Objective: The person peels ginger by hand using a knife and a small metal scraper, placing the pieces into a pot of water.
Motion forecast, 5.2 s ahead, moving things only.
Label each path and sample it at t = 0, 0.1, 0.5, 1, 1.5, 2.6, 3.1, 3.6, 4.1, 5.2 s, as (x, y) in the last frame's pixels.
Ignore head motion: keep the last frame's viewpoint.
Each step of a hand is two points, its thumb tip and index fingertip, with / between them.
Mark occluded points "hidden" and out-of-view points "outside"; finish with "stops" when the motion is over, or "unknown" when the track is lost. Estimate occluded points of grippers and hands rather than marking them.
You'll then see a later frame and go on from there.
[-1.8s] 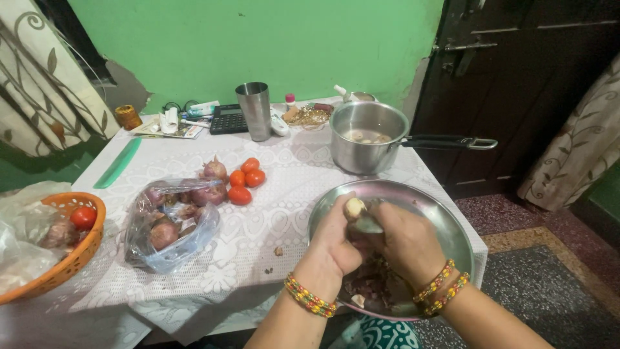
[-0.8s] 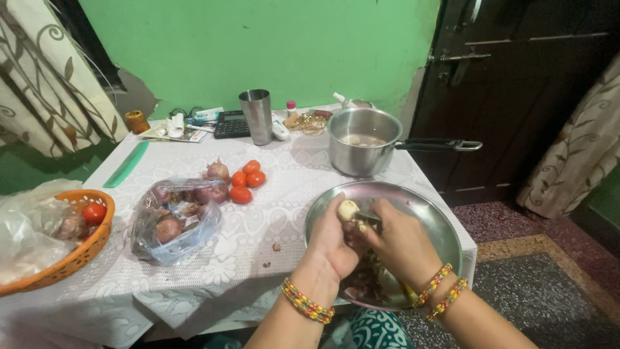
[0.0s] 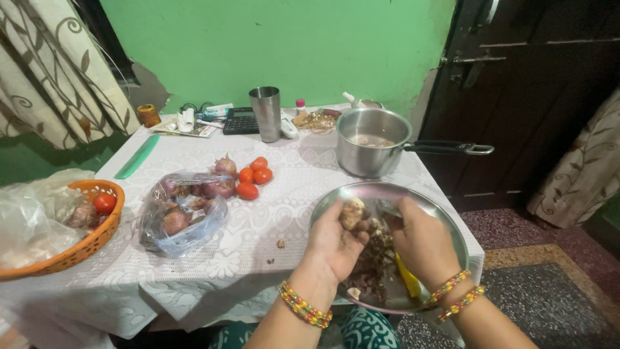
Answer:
yellow-handled knife: (400, 262) (400, 262) (400, 262) (400, 262) (400, 262) (400, 262) (400, 262) (387, 218) (382, 220) (355, 194)
metal spoon scraper: (392, 219) (397, 214) (386, 200) (362, 189) (358, 179) (373, 187) (413, 209) (429, 225) stops
left hand: (339, 198)/(357, 204) (342, 200)/(355, 205) (354, 196)/(358, 205) (352, 198)/(363, 206) (352, 196)/(368, 212) (339, 184)/(358, 203) (350, 198)/(366, 208) (350, 196)/(360, 208) (336, 196)/(351, 206) (352, 208)/(365, 212)
right hand: (398, 225)/(396, 208) (402, 224)/(403, 208) (375, 229)/(391, 211) (367, 234)/(382, 222) (367, 241)/(382, 221) (383, 228)/(384, 216) (419, 229)/(427, 219) (396, 244)/(403, 231) (395, 240)/(401, 234) (355, 234)/(386, 230)

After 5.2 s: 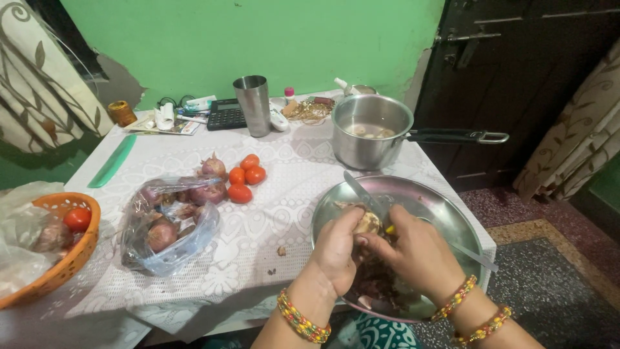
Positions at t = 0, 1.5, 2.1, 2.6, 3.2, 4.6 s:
pale peeled ginger piece: (366, 224) (354, 218) (362, 225) (368, 229) (365, 220) (356, 225)
yellow-handled knife: (387, 224) (407, 202) (390, 223) (388, 229) (376, 223) (396, 215)
left hand: (356, 209)/(370, 213) (337, 199)/(360, 206) (354, 206)/(365, 207) (364, 213)/(376, 209) (355, 211)/(367, 211) (350, 200)/(360, 213)
right hand: (362, 238)/(395, 231) (397, 210)/(411, 216) (363, 247)/(388, 223) (362, 241)/(393, 235) (362, 233)/(384, 234) (390, 225)/(397, 218)

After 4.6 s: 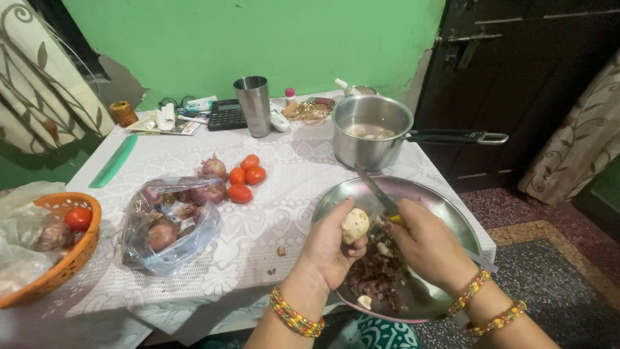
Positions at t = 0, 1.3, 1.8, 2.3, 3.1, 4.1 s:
pale peeled ginger piece: (355, 225) (365, 221) (355, 203) (358, 146) hidden hidden
yellow-handled knife: (393, 215) (398, 221) (406, 209) (414, 202) (436, 196) (411, 213)
left hand: (349, 200)/(359, 213) (355, 199)/(377, 211) (338, 187)/(367, 200) (353, 132)/(366, 138) (357, 104)/(361, 111) (363, 179)/(371, 184)
right hand: (389, 225)/(396, 218) (388, 222)/(400, 232) (390, 211)/(401, 209) (398, 200)/(407, 199) (438, 199)/(442, 184) (423, 242)/(417, 212)

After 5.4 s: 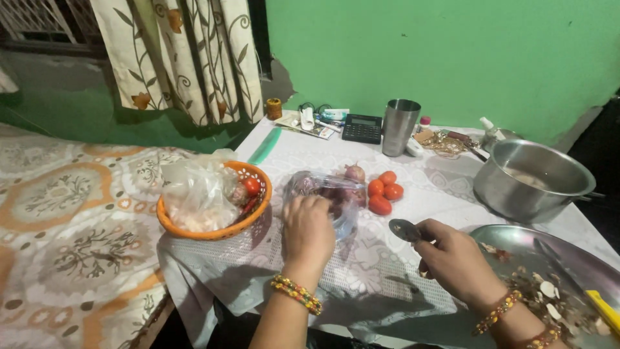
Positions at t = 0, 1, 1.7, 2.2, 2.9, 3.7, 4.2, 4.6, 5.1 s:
small brown ginger piece: hidden (357, 210) (499, 269) (546, 292) (539, 295) (530, 282) (531, 283) (526, 283) (538, 284)
metal spoon scraper: (411, 235) (407, 232) (548, 274) (614, 304) (584, 309) (576, 311) (578, 303) (560, 311) (582, 315)
left hand: (322, 211)/(327, 202) (364, 222)/(356, 206) (490, 258)/(500, 252) (535, 278)/(547, 275) (541, 280)/(553, 280) (525, 279)/(535, 274) (526, 271)/(533, 268) (514, 273)/(518, 273) (520, 275)/(534, 263)
right hand: (413, 241)/(414, 240) (414, 241)/(407, 241) (505, 289)/(510, 256) (545, 316)/(577, 285) (548, 312)/(565, 297) (545, 313)/(564, 303) (523, 299)/(556, 294) (526, 311)/(548, 302) (532, 309)/(553, 302)

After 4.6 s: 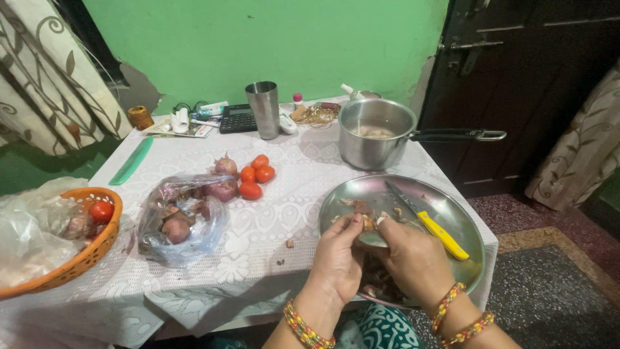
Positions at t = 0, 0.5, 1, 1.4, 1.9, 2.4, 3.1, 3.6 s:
small brown ginger piece: (367, 223) (370, 221) (374, 219) (372, 219) (379, 223) (375, 221) (382, 219) (375, 223)
metal spoon scraper: (374, 238) (393, 235) (398, 224) (390, 225) (394, 222) (389, 217) (388, 238) (409, 228)
left hand: (357, 217)/(361, 216) (356, 218)/(365, 204) (364, 216)/(369, 201) (364, 219)/(375, 205) (371, 215)/(379, 205) (369, 213)/(378, 203) (371, 215)/(374, 209) (363, 216)/(372, 209)
right hand: (371, 246)/(383, 233) (376, 243)/(391, 232) (376, 238)/(395, 214) (377, 237)/(398, 225) (375, 237)/(399, 210) (373, 233)/(398, 211) (393, 243)/(398, 233) (392, 238)/(405, 223)

